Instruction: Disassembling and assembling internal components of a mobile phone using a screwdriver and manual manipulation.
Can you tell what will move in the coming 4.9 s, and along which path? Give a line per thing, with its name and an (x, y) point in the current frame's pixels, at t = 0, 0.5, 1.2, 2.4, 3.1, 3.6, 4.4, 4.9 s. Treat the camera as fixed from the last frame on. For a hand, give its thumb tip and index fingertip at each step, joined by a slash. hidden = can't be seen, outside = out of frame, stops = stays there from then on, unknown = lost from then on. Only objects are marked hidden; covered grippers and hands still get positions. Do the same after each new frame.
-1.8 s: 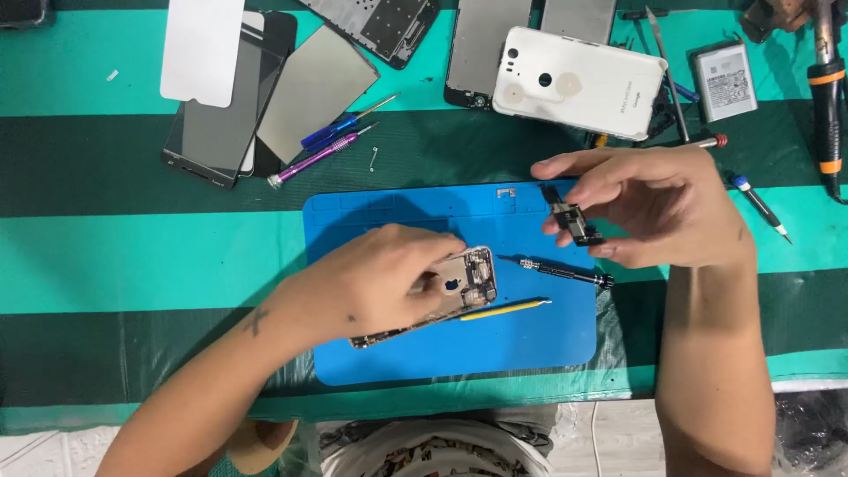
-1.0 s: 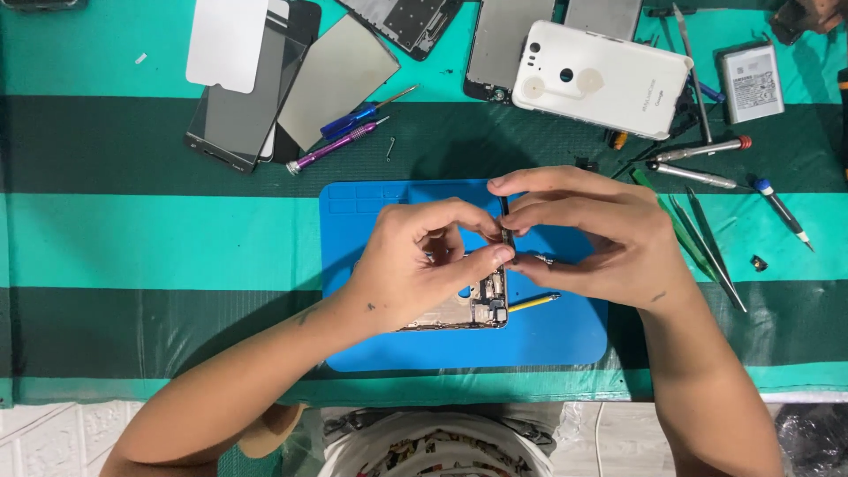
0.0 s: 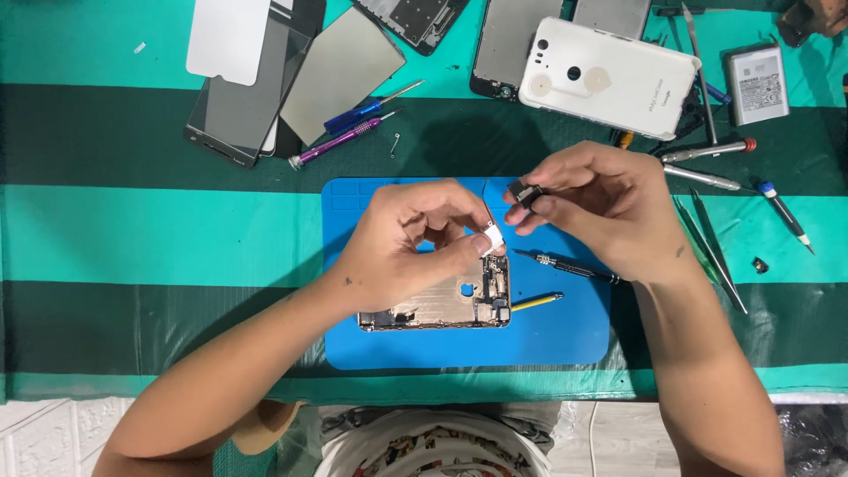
gold iPhone rear housing: (435, 290) (435, 290) (435, 290) (441, 292) (469, 243) (482, 154) (484, 135) (470, 141)
small black speaker module: (529, 196) (577, 195) (680, 123) (700, 131) (641, 148) (593, 162) (512, 216) (506, 222)
small silver antenna piece with wire: (492, 238) (493, 234) (510, 220) (551, 183) stops
left hand: (490, 247)/(486, 234) (491, 237)/(491, 231) (496, 218)/(499, 215) (438, 327)/(446, 246) (444, 239)/(453, 229) (455, 165)/(464, 125) (468, 208)/(451, 101) (480, 222)/(441, 115)
right hand: (535, 207)/(529, 183) (589, 197)/(575, 189) (677, 123)/(654, 90) (692, 122)/(660, 122) (623, 155)/(586, 134) (600, 169)/(598, 143) (524, 217)/(526, 183) (520, 229)/(524, 205)

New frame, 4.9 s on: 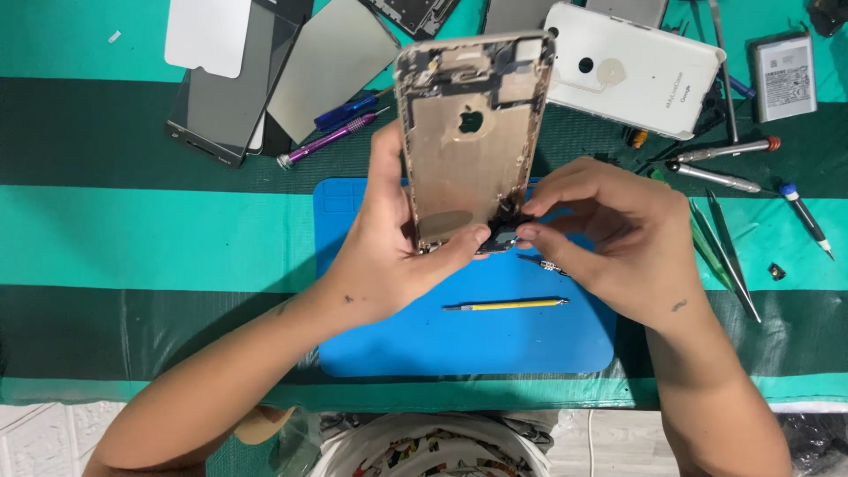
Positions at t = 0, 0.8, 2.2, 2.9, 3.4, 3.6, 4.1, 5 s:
gold iPhone rear housing: (469, 148) (454, 158) (470, 164) (480, 171) (451, 153) (439, 146) (424, 145) (447, 149)
small black speaker module: (509, 228) (504, 246) hidden hidden (599, 199) (555, 220) (516, 228) (488, 225)
left hand: (480, 232)/(438, 114) (479, 219)/(432, 124) (481, 233)/(435, 125) (487, 244)/(440, 140) (480, 228)/(418, 113) (477, 220)/(408, 103) (481, 221)/(390, 101) (474, 215)/(413, 109)
right hand: (524, 235)/(528, 210) (524, 247)/(524, 226) (511, 230)/(524, 206) (506, 222)/(538, 202) (604, 216)/(571, 190) (569, 205)/(561, 167) (524, 230)/(535, 191) (498, 237)/(512, 212)

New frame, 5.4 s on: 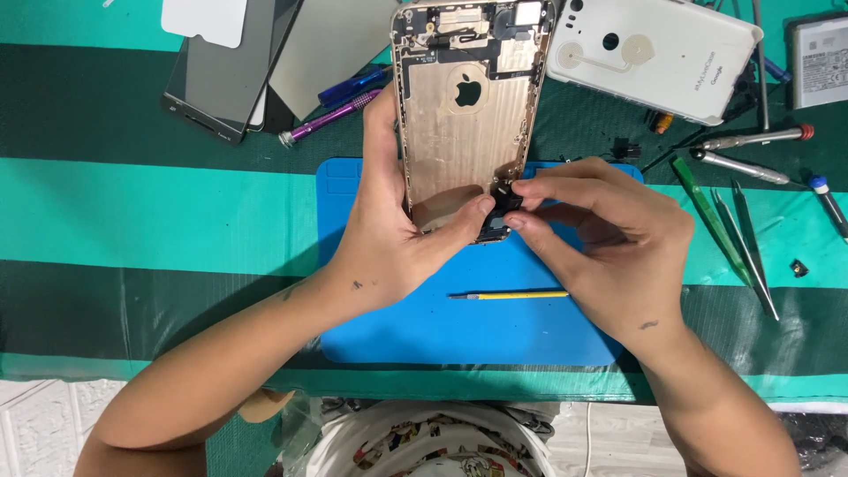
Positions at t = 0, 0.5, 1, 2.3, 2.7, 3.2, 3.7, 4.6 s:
gold iPhone rear housing: (465, 125) (470, 121) (471, 115) (492, 128) (479, 120) (492, 121) (476, 123) (438, 139)
small black speaker module: (501, 212) (502, 211) (508, 207) (562, 209) (534, 222) (533, 235) (553, 225) (554, 270)
left hand: (486, 196)/(428, 79) (483, 206)/(431, 70) (489, 211)/(422, 59) (491, 227)/(431, 49) (509, 270)/(408, 39) (503, 265)/(418, 47) (484, 222)/(405, 42) (454, 190)/(352, 5)
right hand: (511, 224)/(525, 190) (513, 221)/(524, 188) (516, 222)/(536, 176) (583, 171)/(559, 180) (566, 191)/(548, 190) (564, 208)/(552, 192) (566, 190)/(537, 200) (572, 231)/(535, 230)

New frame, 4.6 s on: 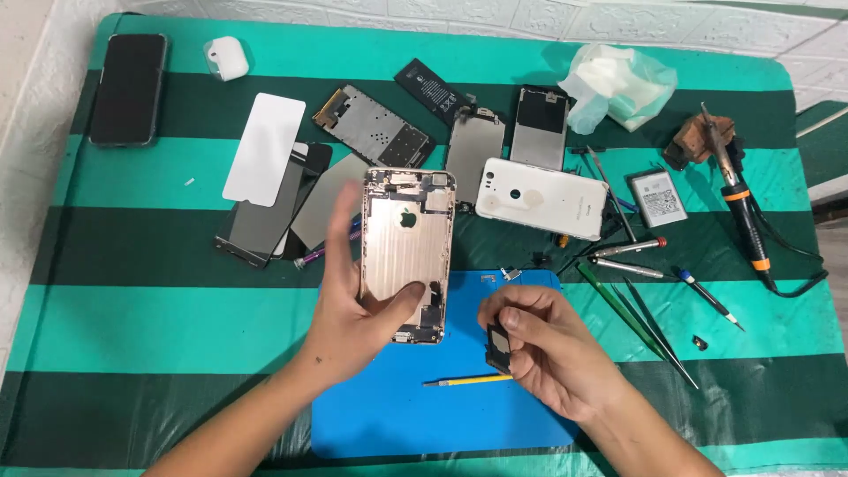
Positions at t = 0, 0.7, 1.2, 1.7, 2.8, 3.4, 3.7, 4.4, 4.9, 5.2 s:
gold iPhone rear housing: (405, 256) (428, 277) (422, 283) (419, 281) (429, 259) (430, 258) (419, 260) (400, 269) (415, 265) (413, 262)
small black speaker module: (498, 346) (473, 317) (479, 318) (473, 325) (450, 317) (451, 315) (449, 317) (437, 325) (441, 322) (441, 316)
left hand: (418, 288)/(352, 186) (460, 332)/(454, 319) (454, 332)/(457, 316) (449, 326)/(452, 321) (422, 291)/(407, 225) (423, 292)/(403, 224) (429, 299)/(372, 214) (433, 297)/(397, 232) (425, 287)/(398, 233) (433, 294)/(402, 234)
right hand: (504, 313)/(482, 318) (500, 299)/(497, 292) (488, 295)/(475, 299) (483, 297)/(470, 295) (466, 319)/(460, 310) (458, 315)/(459, 296) (459, 320)/(458, 298) (446, 332)/(447, 312) (448, 327)/(451, 303) (451, 322)/(449, 299)

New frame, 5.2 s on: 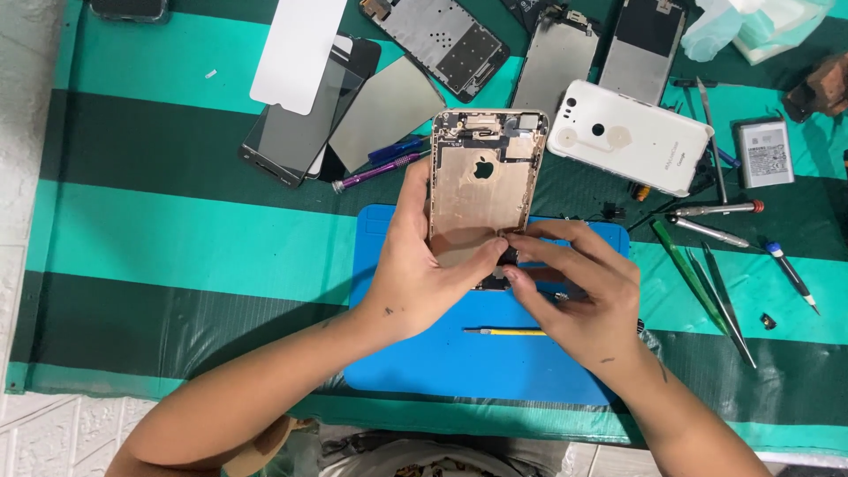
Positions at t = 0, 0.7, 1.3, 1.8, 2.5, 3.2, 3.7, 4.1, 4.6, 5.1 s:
gold iPhone rear housing: (481, 200) (487, 196) (470, 178) (470, 175) (481, 181) (474, 176) (470, 172) (469, 172) (462, 164) (462, 160)
small black speaker module: (504, 265) (515, 268) (508, 252) (506, 250) (518, 259) (515, 259) (511, 255) (511, 255) (505, 245) (502, 242)
left hand: (501, 240)/(471, 164) (514, 262)/(474, 167) (503, 248)/(456, 147) (501, 247)/(453, 141) (507, 255)/(460, 147) (505, 257)/(457, 145) (500, 250)/(454, 140) (500, 249)/(453, 142) (494, 237)/(445, 133) (490, 230)/(441, 124)
right hand: (510, 272)/(512, 246) (526, 273)/(559, 211) (671, 178)/(662, 183) (621, 240)/(615, 232) (612, 237)/(619, 234) (614, 237)/(617, 227) (613, 238)/(617, 233) (609, 244)/(615, 236) stops

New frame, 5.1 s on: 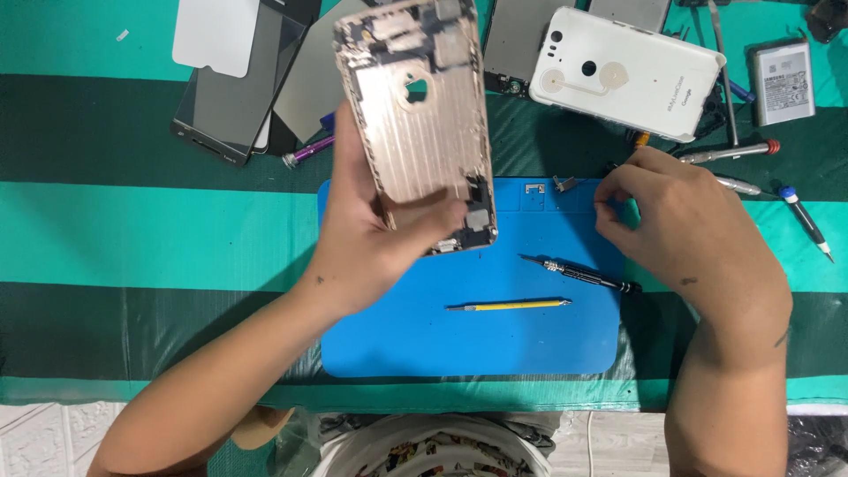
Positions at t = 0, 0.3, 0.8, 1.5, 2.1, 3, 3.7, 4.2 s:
gold iPhone rear housing: (419, 126) (368, 101) (315, 256) (339, 262) (350, 263) stops
small black speaker module: (478, 217) (447, 188) (371, 298) (375, 304) hidden hidden (413, 337) (413, 337)
black precision screwdriver with silver chuck: (586, 274) (586, 274) (586, 274) (585, 272) (764, 193) (841, 230) (755, 419) (736, 416)
left hand: (460, 208)/(394, 80) (408, 163)/(314, 30) (329, 284)/(296, 217) (305, 265)/(290, 223) (503, 221)/(513, 252) (633, 216)/(627, 220) (598, 362)/(609, 351) (593, 365)/(602, 347)
right hand: (604, 206)/(606, 196) (603, 204)/(601, 196) (608, 202)/(607, 187) (581, 291)/(588, 269) (816, 224)/(764, 166) outside/(806, 213) (724, 420)/(721, 397) (704, 420)/(709, 391)

